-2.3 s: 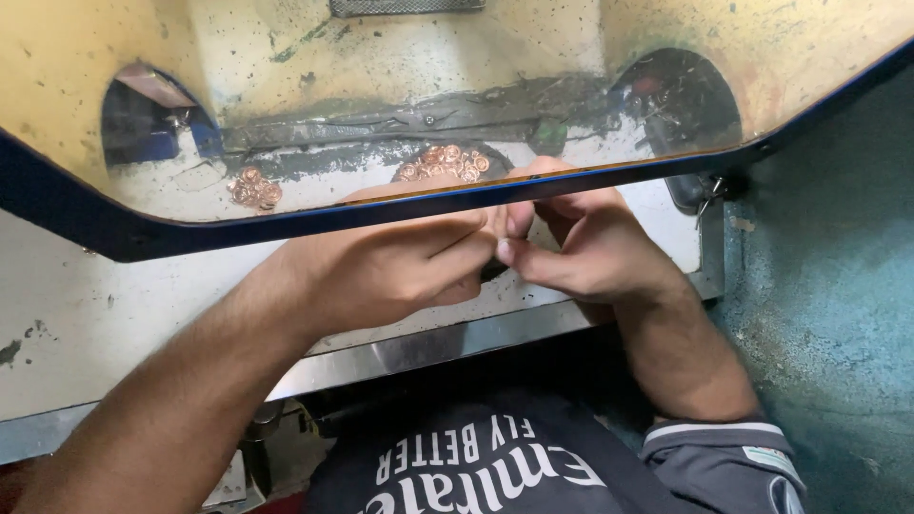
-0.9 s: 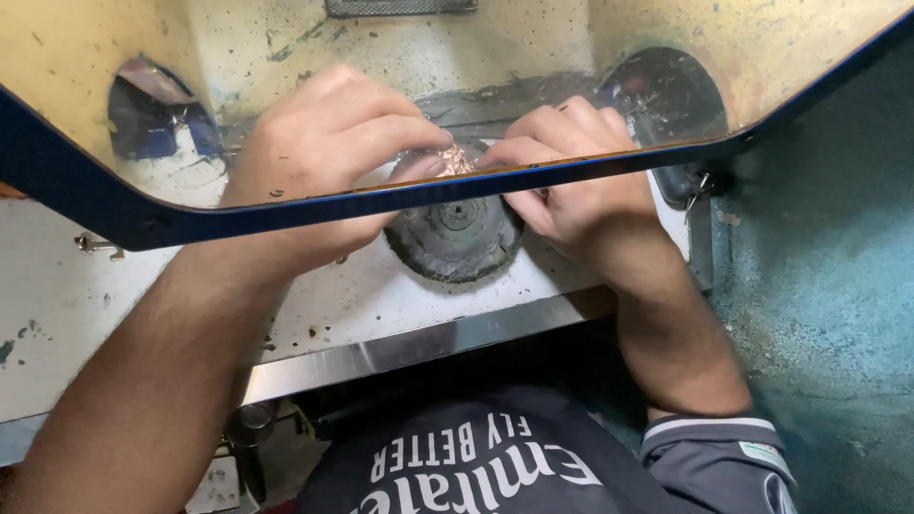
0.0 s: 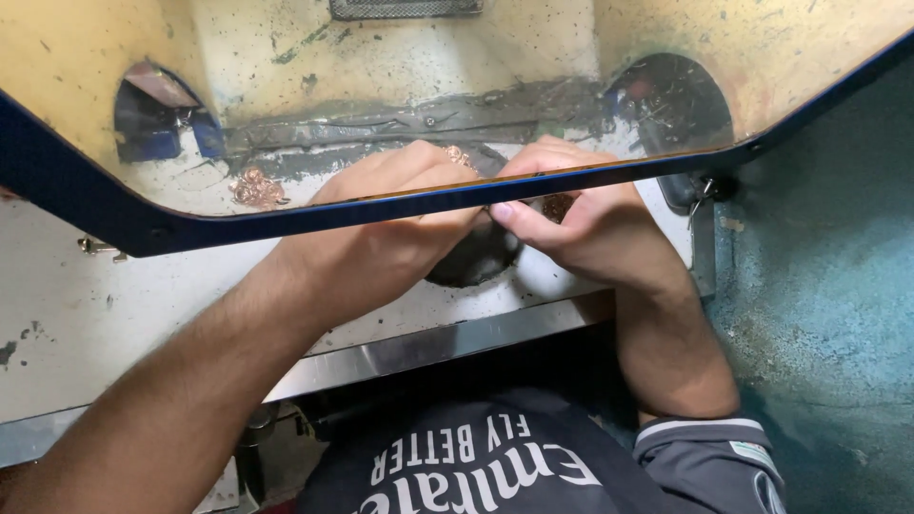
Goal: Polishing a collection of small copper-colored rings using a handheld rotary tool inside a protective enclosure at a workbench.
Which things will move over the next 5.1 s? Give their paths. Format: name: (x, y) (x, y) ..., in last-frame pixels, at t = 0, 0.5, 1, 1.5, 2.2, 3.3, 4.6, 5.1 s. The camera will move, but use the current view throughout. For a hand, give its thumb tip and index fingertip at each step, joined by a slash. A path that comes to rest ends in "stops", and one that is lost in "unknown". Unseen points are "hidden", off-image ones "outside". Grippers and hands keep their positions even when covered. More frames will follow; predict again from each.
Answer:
small copper ring: hidden hidden hidden hidden hidden (478, 215) (517, 215) hidden
left hand: (466, 189)/(461, 204) (471, 211)/(450, 228) (462, 230)/(441, 230) (246, 178)/(233, 216) (318, 167)/(286, 190) (469, 216)/(450, 213) (467, 234)/(481, 217) (387, 138)/(428, 153)
right hand: (499, 202)/(497, 196) (490, 213)/(484, 197) (563, 177)/(558, 180) (344, 175)/(348, 183) (497, 183)/(485, 186) (484, 209)/(486, 195) (531, 211)/(539, 173) (508, 179)/(482, 154)

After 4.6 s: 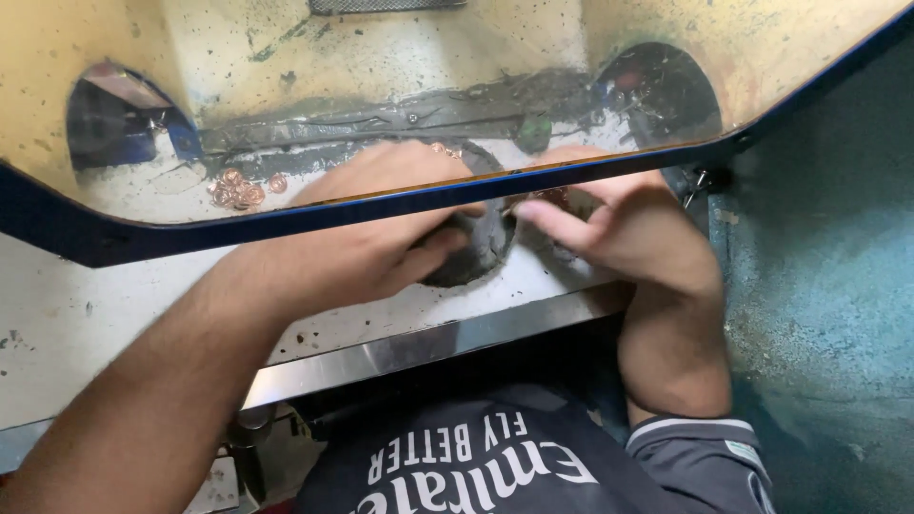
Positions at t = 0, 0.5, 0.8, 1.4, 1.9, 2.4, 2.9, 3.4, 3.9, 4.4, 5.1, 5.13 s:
left hand: (456, 233)/(469, 216) (368, 137)/(411, 152) (366, 145)/(407, 155) (464, 213)/(456, 194) (450, 199)/(454, 206) (438, 183)/(429, 202) (451, 248)/(441, 256) (219, 178)/(252, 204) (258, 169)/(283, 158) (331, 156)/(345, 157) (352, 128)/(340, 122) (358, 134)/(345, 126)
right hand: (522, 208)/(530, 169) (497, 176)/(470, 150) (460, 183)/(478, 171) (461, 188)/(469, 189) (480, 199)/(474, 201) (473, 201)/(476, 205) (513, 208)/(498, 208) (378, 172)/(355, 184) (429, 175)/(403, 159) (475, 186)/(463, 173) (506, 170)/(505, 184) (508, 169)/(502, 183)

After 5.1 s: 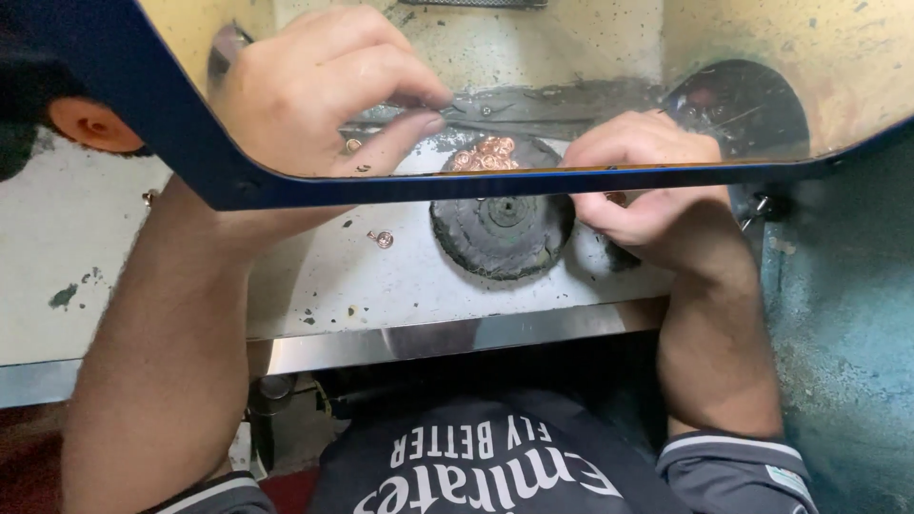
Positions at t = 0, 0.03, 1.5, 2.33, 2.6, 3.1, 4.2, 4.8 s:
small copper ring: hidden hidden (526, 207) (563, 212) hidden hidden hidden hidden
small copper ring: hidden hidden hidden hidden hidden (513, 142) (537, 206) (534, 208)
left hand: (447, 106)/(436, 100) (452, 112)/(440, 104) (519, 207)/(474, 211) (535, 223)/(537, 201) (524, 166)/(516, 155) (516, 147)/(493, 152) (535, 179)/(528, 194) (534, 192)/(528, 198)
right hand: (576, 168)/(574, 181) (579, 167)/(571, 180) (539, 205)/(549, 191) (582, 208)/(578, 189) (630, 201)/(634, 192) (536, 178)/(535, 175) (537, 208)/(544, 197) (540, 211)/(570, 178)

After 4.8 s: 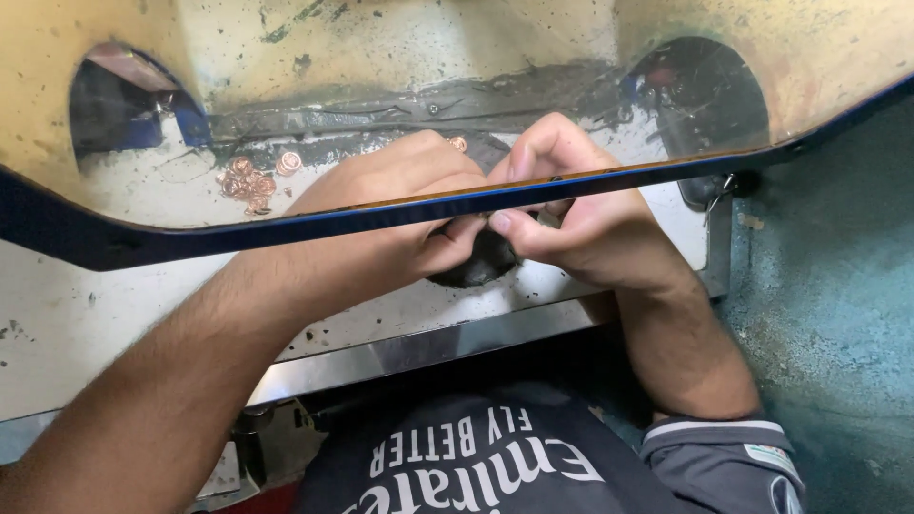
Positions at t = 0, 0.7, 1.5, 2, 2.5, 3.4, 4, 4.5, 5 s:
left hand: (484, 200)/(477, 206) (277, 184)/(297, 182) (323, 134)/(324, 98) (359, 145)/(352, 112) (498, 253)/(475, 201) (462, 237)/(434, 234) (418, 182)/(421, 204) (249, 160)/(257, 209) (410, 176)/(397, 158)
right hand: (494, 216)/(523, 180) (431, 177)/(406, 189) (468, 213)/(473, 177) (508, 195)/(512, 195) (499, 217)/(485, 162) (498, 218)/(494, 222) (501, 185)/(507, 182) (355, 159)/(361, 181) (498, 200)/(499, 168)

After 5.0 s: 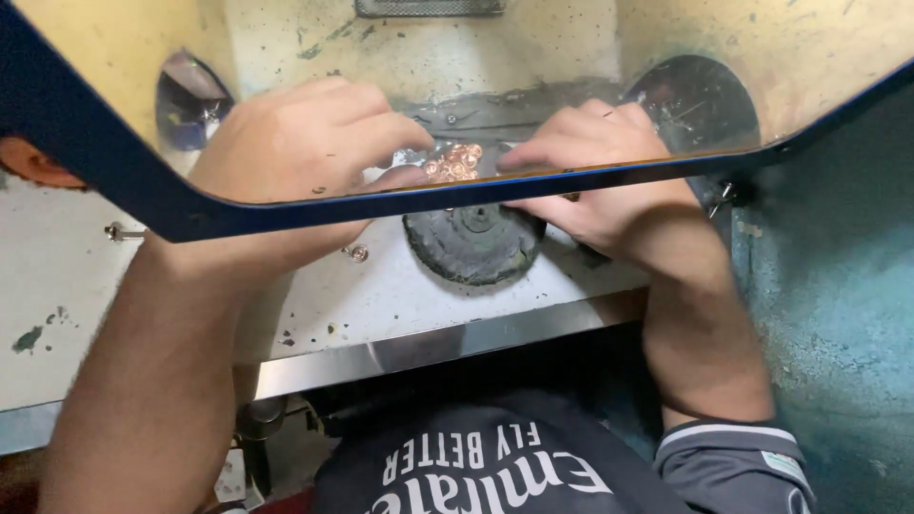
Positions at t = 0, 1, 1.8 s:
left hand: (427, 168)/(414, 154) (483, 193)/(474, 199) (492, 224)/(500, 209)
right hand: (505, 198)/(505, 168) (498, 199)/(496, 199) (506, 219)/(501, 221)

